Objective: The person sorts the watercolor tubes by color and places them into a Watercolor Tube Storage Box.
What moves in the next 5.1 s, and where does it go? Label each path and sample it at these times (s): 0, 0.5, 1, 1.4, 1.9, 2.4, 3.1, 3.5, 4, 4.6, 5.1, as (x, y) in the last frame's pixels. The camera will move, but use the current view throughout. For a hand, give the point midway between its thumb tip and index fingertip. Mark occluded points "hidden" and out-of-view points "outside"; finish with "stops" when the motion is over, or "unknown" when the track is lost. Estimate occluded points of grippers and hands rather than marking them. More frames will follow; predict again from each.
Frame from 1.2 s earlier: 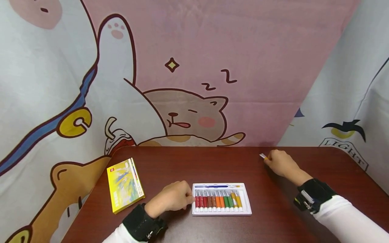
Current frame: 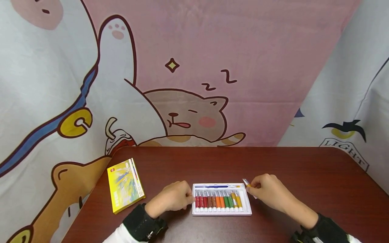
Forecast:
yellow-ochre watercolor tube: (249, 186) (244, 195) (243, 198) (242, 199) (244, 199) (244, 199) (244, 200) (249, 203) stops
left hand: (191, 206) (191, 206) (191, 206) (191, 205) (191, 206) (191, 206) (191, 206) (191, 206) (192, 206) (185, 194) (144, 179)
right hand: (250, 192) (245, 201) (245, 203) (244, 204) (246, 207) (246, 208) (247, 206) (249, 202) stops

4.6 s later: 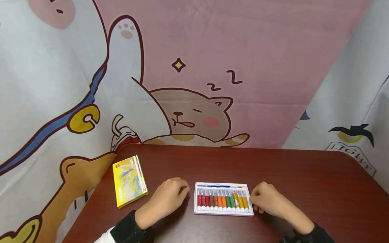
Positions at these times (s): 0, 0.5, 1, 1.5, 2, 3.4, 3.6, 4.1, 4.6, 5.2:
white tray of watercolor tubes: (223, 199) (223, 199) (223, 199) (226, 199) (229, 199) (233, 190) stops
yellow watercolor box sleeve: (130, 181) (129, 180) (132, 177) (147, 178) (153, 182) (169, 185) (174, 185) (179, 187) (181, 187) (182, 185)
left hand: (188, 192) (148, 176) (138, 185) (146, 186) (149, 187) (147, 186) (151, 185) (157, 185) stops
right hand: (252, 204) (253, 204) (252, 205) (255, 204) (258, 202) (261, 196) stops

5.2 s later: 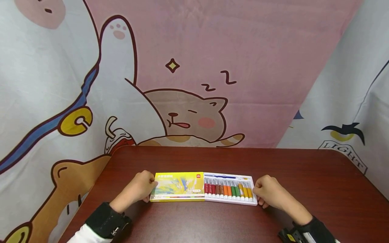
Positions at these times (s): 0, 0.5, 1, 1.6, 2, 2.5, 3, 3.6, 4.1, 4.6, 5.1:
white tray of watercolor tubes: (229, 189) (230, 189) (230, 189) (229, 189) (227, 190) (227, 190) (225, 190) (224, 189) (224, 189) (220, 189) (218, 189)
yellow watercolor box sleeve: (178, 186) (179, 186) (181, 187) (183, 186) (189, 188) (192, 187) (202, 188) (206, 188) (209, 188) (215, 189) (218, 188)
left hand: (155, 187) (157, 186) (159, 185) (160, 185) (166, 185) (170, 185) (179, 188) (184, 187) (187, 187) (192, 188) (196, 188)
right hand: (256, 195) (257, 196) (257, 195) (257, 195) (254, 196) (255, 196) (252, 197) (251, 196) (249, 196) (245, 194) (245, 194)

